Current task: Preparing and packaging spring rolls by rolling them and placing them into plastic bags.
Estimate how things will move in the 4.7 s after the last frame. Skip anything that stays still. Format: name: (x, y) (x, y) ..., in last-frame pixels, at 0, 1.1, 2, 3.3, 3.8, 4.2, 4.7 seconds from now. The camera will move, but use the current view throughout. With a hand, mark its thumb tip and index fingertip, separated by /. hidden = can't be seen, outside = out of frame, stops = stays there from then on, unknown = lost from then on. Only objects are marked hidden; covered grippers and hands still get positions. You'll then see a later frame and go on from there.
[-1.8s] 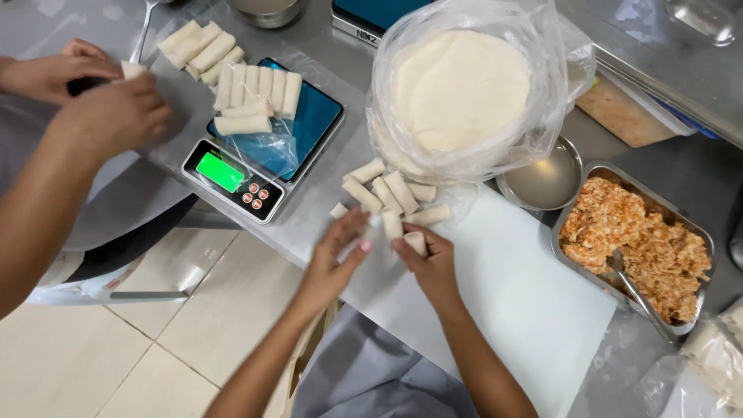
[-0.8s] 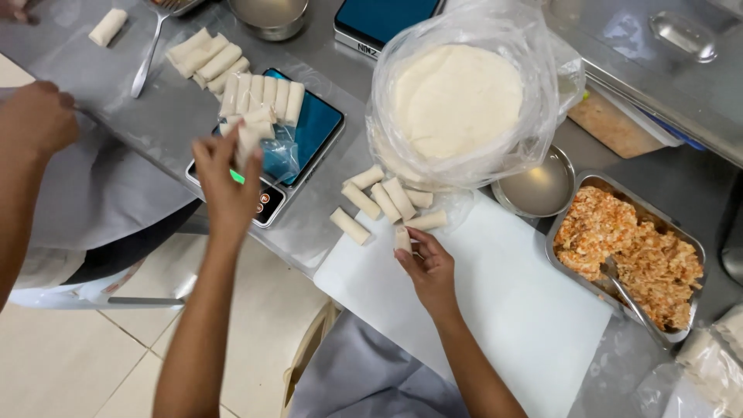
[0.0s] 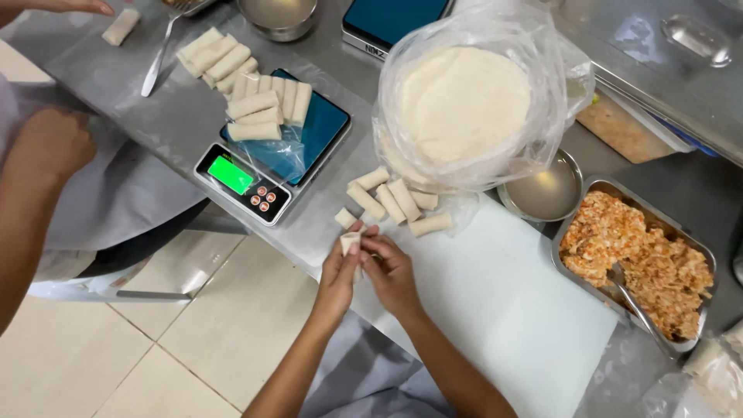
spring roll: (351, 244) (366, 198) hidden (337, 189) stops
left hand: (354, 243)/(363, 225) (350, 217)/(333, 192) (395, 221)/(374, 180) (425, 100)/(419, 97) (417, 95)/(426, 64) (408, 68)/(418, 57) (433, 86)/(406, 76)
right hand: (361, 253)/(359, 237) (379, 216)/(377, 198) outside (453, 149)/(461, 124) (452, 89)/(450, 82) (443, 96)/(448, 79) (461, 84)/(498, 64)

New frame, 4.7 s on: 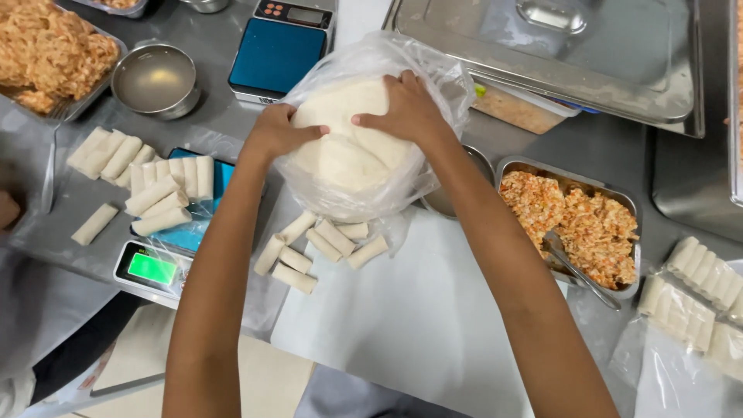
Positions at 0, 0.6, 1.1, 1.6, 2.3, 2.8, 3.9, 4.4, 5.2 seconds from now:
thin stack of round wrappers: hidden hidden hidden (364, 110) (627, 326) (565, 368) (562, 366) (566, 370) (571, 365)
single translucent spring roll wrapper: hidden hidden hidden hidden hidden hidden (561, 358) (567, 354) (625, 369)
left hand: (330, 128)/(307, 121) (294, 121)/(287, 130) (285, 110)/(279, 108) (310, 101)/(285, 61) (394, 263)/(399, 248) (506, 401)/(513, 389) (535, 406)/(540, 378) (545, 410)/(550, 380) (571, 411)/(573, 371)
right hand: (354, 120)/(386, 89) (321, 181)/(318, 142) (325, 201)/(328, 147) (368, 135)/(369, 115) (672, 385)/(669, 352) (525, 373)/(558, 355) (541, 353)/(554, 343) (582, 349)/(576, 329) (668, 373)/(653, 362)

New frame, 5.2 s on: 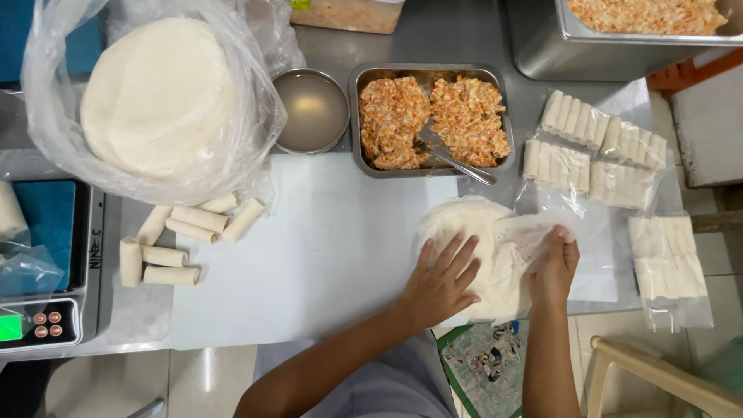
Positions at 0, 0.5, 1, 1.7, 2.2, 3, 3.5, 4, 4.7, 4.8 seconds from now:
thin stack of round wrappers: (476, 258) (489, 253) (491, 253) (483, 250) stops
single translucent spring roll wrapper: (528, 242) (646, 307) (696, 371) (468, 237) (369, 269) (328, 265) (327, 251) stops
metal fork: (457, 163) (457, 163) (457, 163) (457, 163) (457, 163) (457, 163) (457, 163) (457, 163) (441, 157) (445, 156)
left hand: (484, 299)/(478, 262) (495, 289)/(485, 241) (495, 286)/(486, 245) (417, 263)/(424, 253) (317, 272)/(324, 261) (326, 275)/(317, 251) (324, 273)/(310, 249) (381, 316)/(369, 292) (339, 337)/(331, 294) (336, 337)/(331, 301)
right hand: (561, 231)/(548, 226) (724, 342)/(726, 307) (708, 293)/outside (485, 249)/(489, 220) (440, 245)/(456, 244) (336, 238)/(337, 230) (345, 165)/(337, 156) (301, 162)/(311, 127) (435, 165)/(461, 150) (452, 166)/(463, 161)

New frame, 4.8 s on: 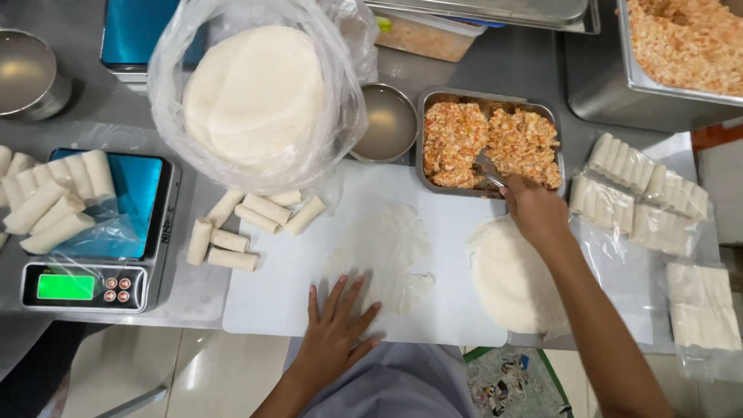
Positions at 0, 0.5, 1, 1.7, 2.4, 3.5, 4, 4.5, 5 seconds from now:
metal fork: (499, 180) (528, 184) (516, 179) (409, 289) (405, 287) (489, 181) (505, 200) stops
dollop of orange filling: hidden hidden (489, 180) (374, 292) (379, 294) (383, 297) (380, 289) (377, 282) (378, 268)
left hand: (382, 340)/(382, 304) (362, 322)/(361, 302) (362, 322)/(361, 308) (357, 324)/(355, 318) (366, 324)/(351, 287) (368, 312)/(365, 311) (371, 281)/(373, 257) (365, 289)/(375, 276) (347, 276)/(354, 268)
right hand: (505, 190)/(514, 187) (526, 182)/(531, 190) (512, 176)/(520, 182) (423, 288)/(433, 290) (422, 289)/(434, 294) (486, 188)/(498, 191) (378, 283)/(374, 261) (385, 292)/(380, 284) (405, 269)/(401, 268)

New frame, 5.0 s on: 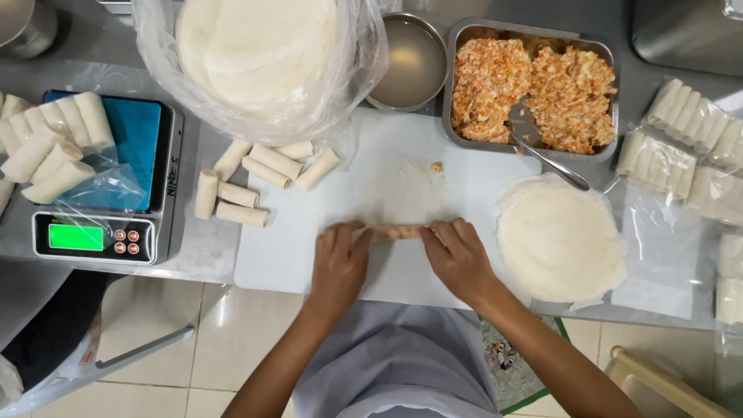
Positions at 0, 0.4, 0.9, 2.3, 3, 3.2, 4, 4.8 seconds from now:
single translucent spring roll wrapper: (397, 215) (394, 211) (391, 213) (399, 212) (411, 213) (413, 217) (394, 218) (394, 218)
dollop of orange filling: (396, 232) (392, 229) hidden hidden hidden hidden (387, 234) (377, 234)
left hand: (362, 240)/(370, 232) (361, 245)/(370, 229) (361, 247)/(370, 231) (417, 189)/(412, 184) (427, 180)/(438, 163) (435, 172)/(434, 166) (408, 179)/(415, 182) (403, 188)/(405, 174)
right hand: (425, 234)/(421, 233) (425, 239)/(415, 225) (395, 232)/(376, 220) (436, 171)/(424, 163) (478, 195)/(476, 187) (447, 222)/(452, 208) (430, 208)/(430, 191) (408, 243)/(398, 238)

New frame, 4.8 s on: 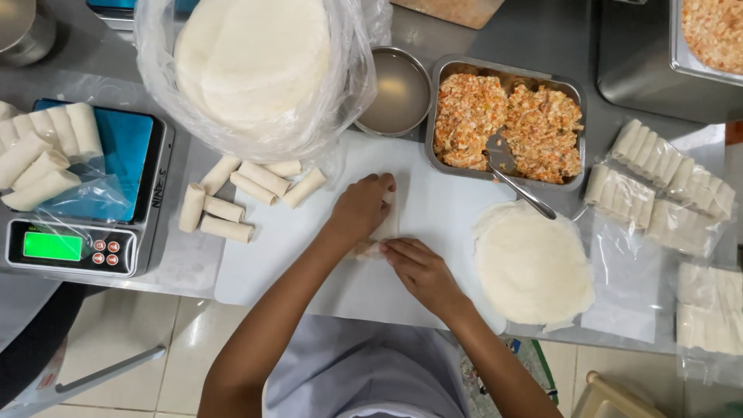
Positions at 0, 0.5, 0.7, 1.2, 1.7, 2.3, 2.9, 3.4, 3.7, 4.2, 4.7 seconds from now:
single translucent spring roll wrapper: (375, 232) (364, 227) (368, 226) (374, 217) (378, 213) (378, 216) (377, 217) (380, 226) (382, 233) (377, 224) (378, 221)
left hand: (385, 205)/(388, 192) (315, 259)/(321, 250) (330, 250)/(333, 242) (368, 253)/(374, 243) (373, 253)/(374, 235) (376, 253)/(377, 235) (376, 253)/(375, 235) (374, 253)/(377, 235) (378, 260)/(377, 228) (367, 253)/(375, 228) (365, 241)/(365, 237)
right hand: (387, 257)/(378, 251) (371, 250)/(366, 240) (372, 251)/(369, 245) (387, 222)/(383, 210) (372, 134)/(389, 110) (389, 214)/(391, 174) (389, 209)/(394, 170) (366, 222)/(359, 189) (375, 221)/(365, 189) (386, 252)/(386, 238) (386, 247)/(384, 229)

